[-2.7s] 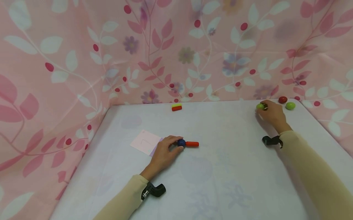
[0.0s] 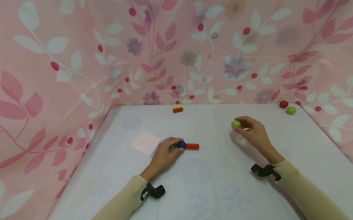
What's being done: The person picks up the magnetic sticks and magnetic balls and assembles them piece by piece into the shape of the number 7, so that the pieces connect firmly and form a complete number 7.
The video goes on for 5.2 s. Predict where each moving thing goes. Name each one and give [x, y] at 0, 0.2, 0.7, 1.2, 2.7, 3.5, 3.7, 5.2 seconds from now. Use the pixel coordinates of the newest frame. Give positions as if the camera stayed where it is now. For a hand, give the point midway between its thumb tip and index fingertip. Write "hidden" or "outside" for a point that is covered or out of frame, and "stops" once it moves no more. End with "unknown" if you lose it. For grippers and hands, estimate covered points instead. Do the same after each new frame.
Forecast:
green magnetic ball: [236, 125] [234, 126] [231, 127] [228, 130] [216, 139] [210, 143] [209, 144] [204, 145]
right hand: [234, 124] [232, 125] [229, 127] [225, 131] [214, 141] [209, 145] [208, 146] [203, 148]

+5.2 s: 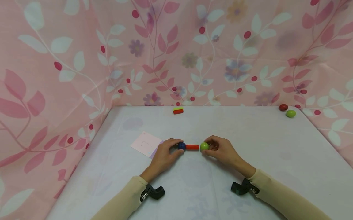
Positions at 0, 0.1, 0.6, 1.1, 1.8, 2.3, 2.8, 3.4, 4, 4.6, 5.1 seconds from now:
right hand: [203, 149] [203, 149] [202, 149] [203, 149] [211, 146] [215, 142] [213, 136] [205, 124] [194, 115] [182, 111] [181, 110]

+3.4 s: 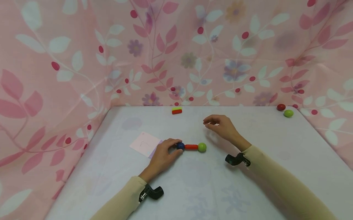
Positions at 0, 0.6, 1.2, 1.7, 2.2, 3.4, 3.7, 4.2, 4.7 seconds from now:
right hand: [204, 124] [193, 115] [181, 111] [180, 110] [179, 112] [179, 115] [178, 116] [180, 116] [181, 115]

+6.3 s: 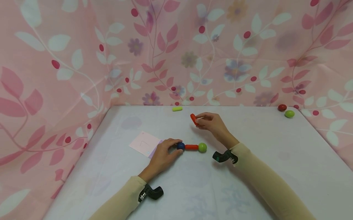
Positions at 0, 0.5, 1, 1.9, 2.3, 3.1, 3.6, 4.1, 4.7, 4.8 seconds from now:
red magnetic stick: [194, 120] [197, 123] [201, 128] [206, 136] [207, 140] [207, 150] [206, 151] [203, 153] stops
right hand: [195, 119] [198, 123] [202, 128] [206, 137] [208, 141] [207, 151] [206, 152] [204, 152] stops

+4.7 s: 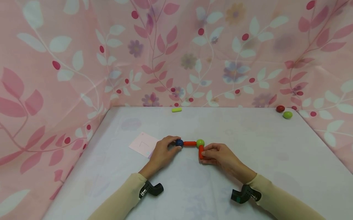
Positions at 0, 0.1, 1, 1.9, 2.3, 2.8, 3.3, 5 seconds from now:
right hand: [202, 152] [202, 153] [202, 155] [209, 148] [217, 143] [229, 132] [236, 129] [280, 109]

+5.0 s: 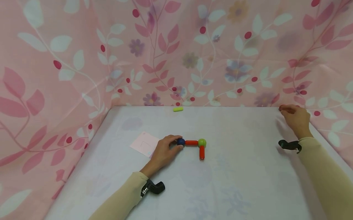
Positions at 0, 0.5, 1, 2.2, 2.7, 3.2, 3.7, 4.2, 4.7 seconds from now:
green magnetic ball: hidden [290, 115] [290, 117] [290, 115] [283, 114] [276, 114] [272, 115] [265, 115] [253, 119]
right hand: [283, 109] [292, 111] [292, 116] [290, 114] [283, 114] [277, 114] [273, 114] [267, 115] [254, 118]

